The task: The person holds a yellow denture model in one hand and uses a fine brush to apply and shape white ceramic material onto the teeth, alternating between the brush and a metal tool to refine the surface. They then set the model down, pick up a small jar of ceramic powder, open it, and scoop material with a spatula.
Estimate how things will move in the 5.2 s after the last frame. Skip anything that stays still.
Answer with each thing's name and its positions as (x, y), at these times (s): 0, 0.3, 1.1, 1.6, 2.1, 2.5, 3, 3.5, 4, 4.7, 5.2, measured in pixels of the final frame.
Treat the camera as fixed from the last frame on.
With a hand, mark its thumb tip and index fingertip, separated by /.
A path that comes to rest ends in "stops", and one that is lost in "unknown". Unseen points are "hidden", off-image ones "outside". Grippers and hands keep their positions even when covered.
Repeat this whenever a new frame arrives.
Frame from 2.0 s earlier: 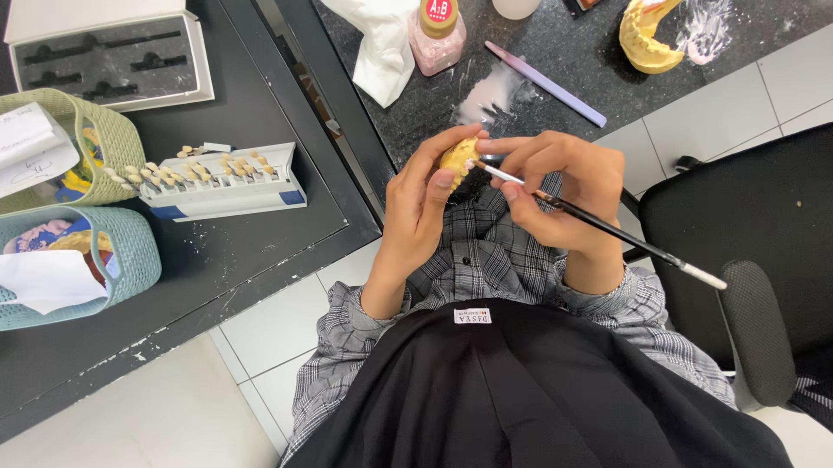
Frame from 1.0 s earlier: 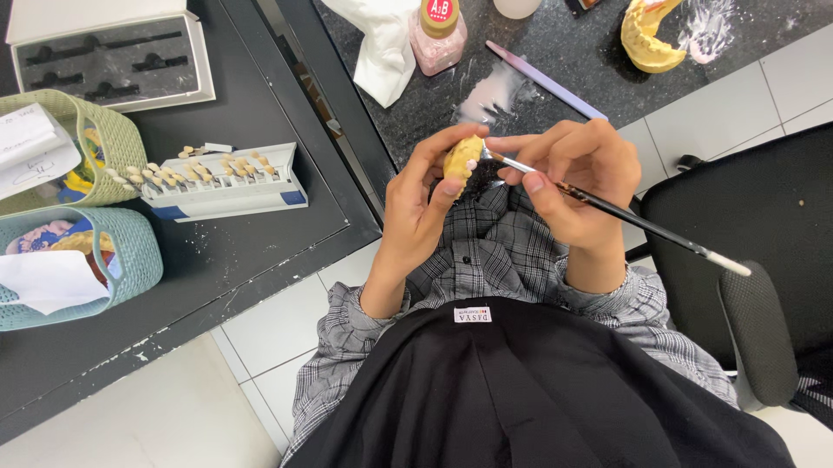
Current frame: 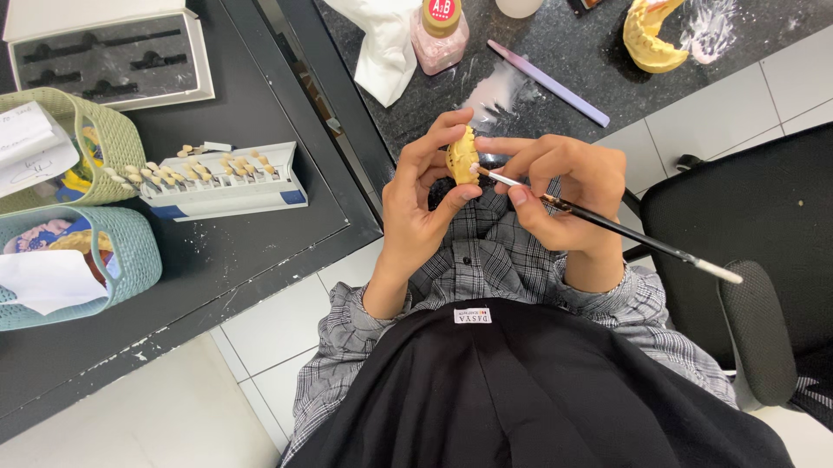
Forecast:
small yellow denture model: (463, 156) (465, 156) (459, 148) (458, 150) (461, 160) (458, 159) (441, 167) (434, 168) (392, 207) (392, 200) (362, 192)
fine black-handled brush: (608, 225) (610, 226) (602, 217) (599, 206) (600, 219) (598, 218) (576, 232) (567, 233) (512, 284) (525, 271) (575, 196)
left hand: (481, 189)/(456, 130) (484, 189)/(458, 127) (480, 181)/(457, 126) (469, 177)/(456, 121) (458, 174)/(461, 127) (448, 174)/(461, 121) (433, 182)/(443, 130) (423, 179)/(436, 132) (375, 213)/(406, 167) (388, 219)/(394, 170) (381, 218)/(345, 159)
right hand: (509, 179)/(532, 188) (511, 177)/(533, 187) (508, 174)/(527, 183) (506, 168)/(525, 177) (507, 171)/(527, 180) (502, 176)/(521, 181) (487, 186)/(502, 190) (480, 186)/(495, 190) (438, 225)/(454, 232) (441, 215)/(462, 223) (490, 148)/(501, 134)

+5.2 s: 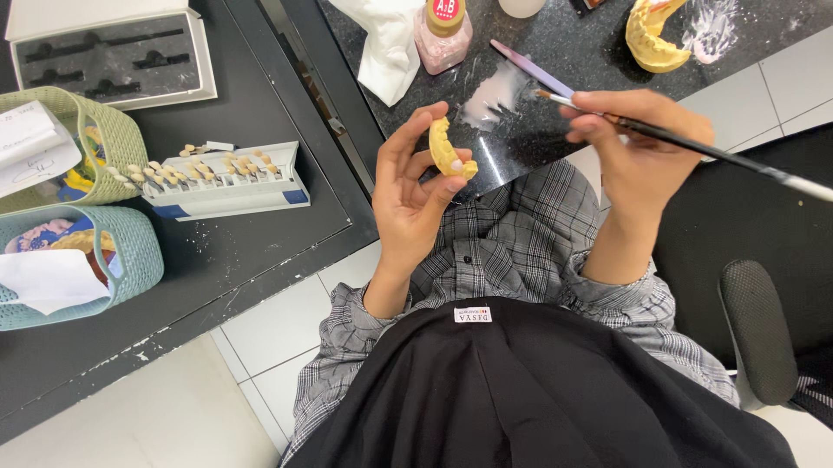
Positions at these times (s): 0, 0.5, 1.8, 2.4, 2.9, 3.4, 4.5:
small yellow denture model: (444, 152) (405, 174) (381, 166) (430, 163) (426, 162) (429, 164) (446, 175)
fine black-handled brush: (679, 140) (522, 91) (472, 119) (451, 114) stops
left hand: (461, 178)/(429, 120) (411, 190)/(391, 140) (407, 179)/(355, 145) (446, 183)/(413, 138) (443, 181)/(409, 138) (446, 183)/(414, 139) (458, 198)/(442, 145)
right hand: (576, 105)/(588, 92) (529, 130)/(536, 92) (496, 131)/(503, 111) (469, 111)/(471, 102) (681, 13)/(698, 15) unknown

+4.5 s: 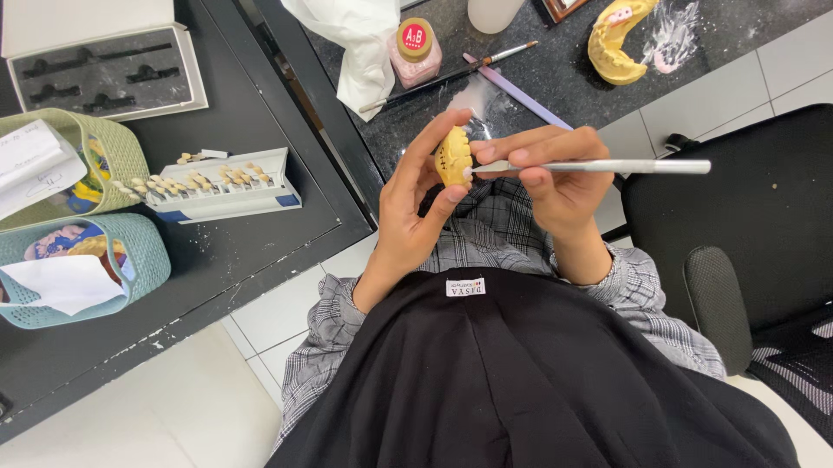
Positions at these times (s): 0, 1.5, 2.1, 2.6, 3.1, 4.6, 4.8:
silver metal carving knife: (590, 166) (582, 179) (580, 181) (581, 161) (580, 168) (578, 158) (576, 176)
left hand: (467, 186)/(448, 121) (464, 187)/(445, 126) (463, 189)/(441, 129) (461, 188)/(443, 126) (463, 191)/(443, 129) (468, 189)/(434, 129) (468, 185)/(421, 136)
right hand: (533, 170)/(526, 149) (522, 175)/(512, 162) (516, 172)/(509, 162) (527, 161)/(519, 145) (518, 166)/(512, 154) (524, 159)/(528, 139) (508, 172)/(528, 153)

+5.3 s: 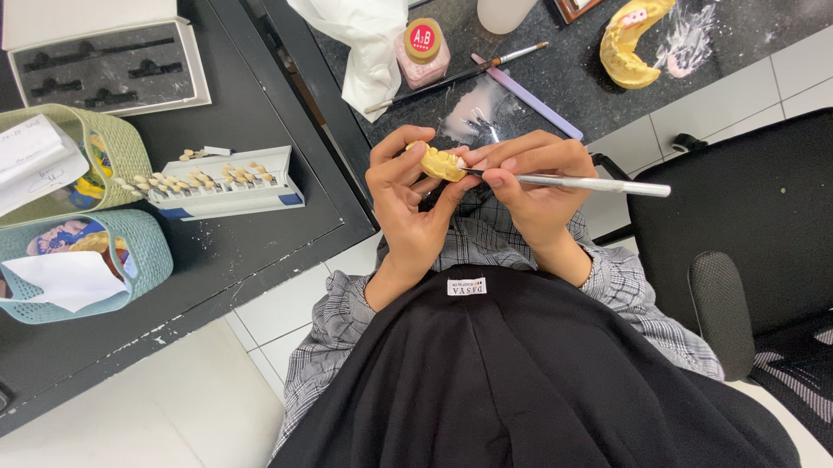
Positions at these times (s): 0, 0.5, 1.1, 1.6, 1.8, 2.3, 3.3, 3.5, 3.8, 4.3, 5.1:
small yellow denture model: (440, 162) (440, 164) (450, 153) (454, 156) (454, 157) (455, 160) (445, 149) (429, 141) (424, 139) (425, 147) (427, 162)
silver metal carving knife: (566, 182) (566, 182) (576, 164) (573, 161) (573, 163) (576, 159) (573, 152) (569, 122) (573, 114) (548, 172) (529, 179)
left hand: (469, 180)/(420, 146) (469, 180)/(419, 145) (463, 179)/(437, 118) (459, 177)/(446, 115) (458, 177)/(446, 115) (453, 176)/(453, 114) (453, 170)/(431, 114) (448, 165)/(410, 117) (445, 163)/(404, 115) (451, 167)/(400, 126) (457, 173)/(397, 147)
right hand: (492, 171)/(514, 161) (489, 169)/(509, 165) (502, 152)/(529, 146) (500, 148)/(522, 146) (499, 149)/(521, 147) (504, 151)/(525, 145) (513, 139)/(529, 131) (509, 108)/(511, 98) (474, 117)/(501, 111) (521, 163)/(498, 136) (492, 171)/(514, 153)

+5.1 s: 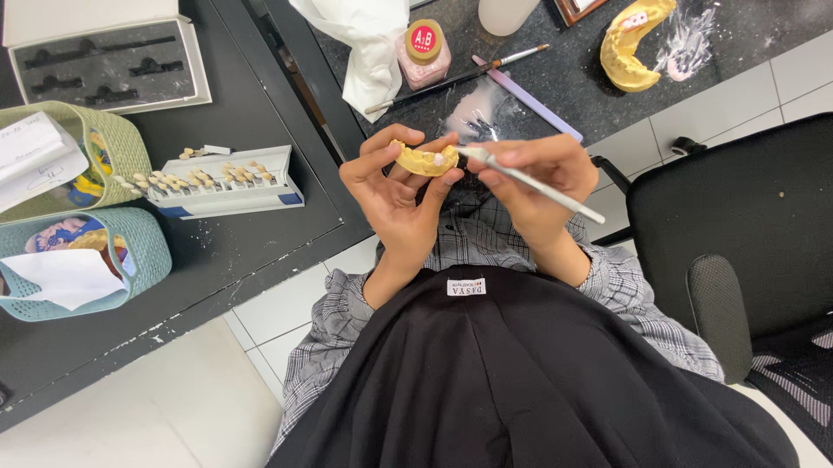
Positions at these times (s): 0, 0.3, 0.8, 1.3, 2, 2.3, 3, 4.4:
small yellow denture model: (426, 161) (425, 164) (425, 164) (426, 164) (427, 163) (428, 163) hidden (398, 141)
silver metal carving knife: (527, 181) (531, 198) (529, 202) (533, 202) (536, 200) (537, 198) (536, 198) (681, 102)
right hand: (490, 171)/(512, 154) (476, 183)/(499, 170) (466, 182)/(491, 174) (471, 184)/(493, 173) (472, 182)/(492, 173) (473, 181)/(493, 172) (473, 181)/(491, 172) (602, 92)/(619, 77)

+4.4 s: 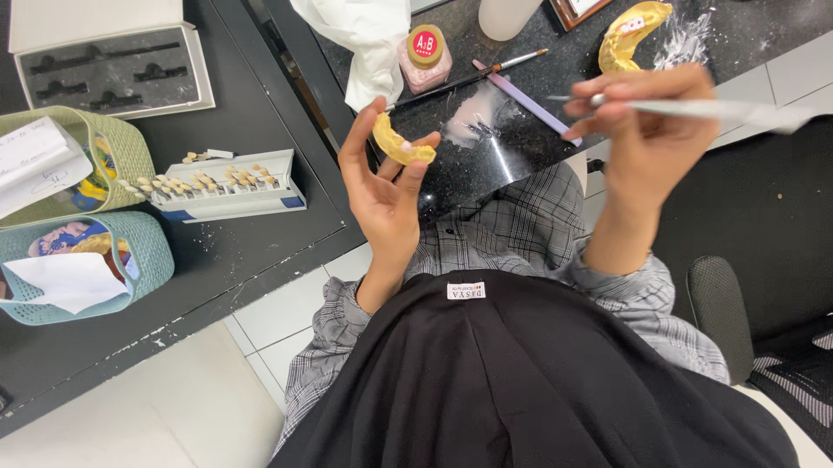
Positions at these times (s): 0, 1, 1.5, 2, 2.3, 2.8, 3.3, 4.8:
small yellow denture model: (398, 146) (404, 145) (414, 149) (418, 150) (431, 145) stops
fine black-handled brush: (459, 82) (459, 82) (463, 82) (685, 45) (634, 162) (603, 178) (606, 179) (596, 197)
silver metal carving knife: (677, 108) (564, 58) (574, 55) stops
left hand: (421, 160)/(374, 115) (418, 162)/(380, 104) (425, 169)/(392, 110) (436, 170)/(395, 118) (451, 165)/(413, 122) (448, 160)/(414, 116) (448, 161)/(419, 119) (449, 164)/(410, 112)
right hand: (600, 97)/(617, 82) (560, 88)/(587, 69) (471, 80)/(472, 69) (614, 65)/(624, 41) (599, 157)/(620, 130) (556, 168)/(578, 147) (560, 168)/(581, 147) (547, 178)/(564, 178)

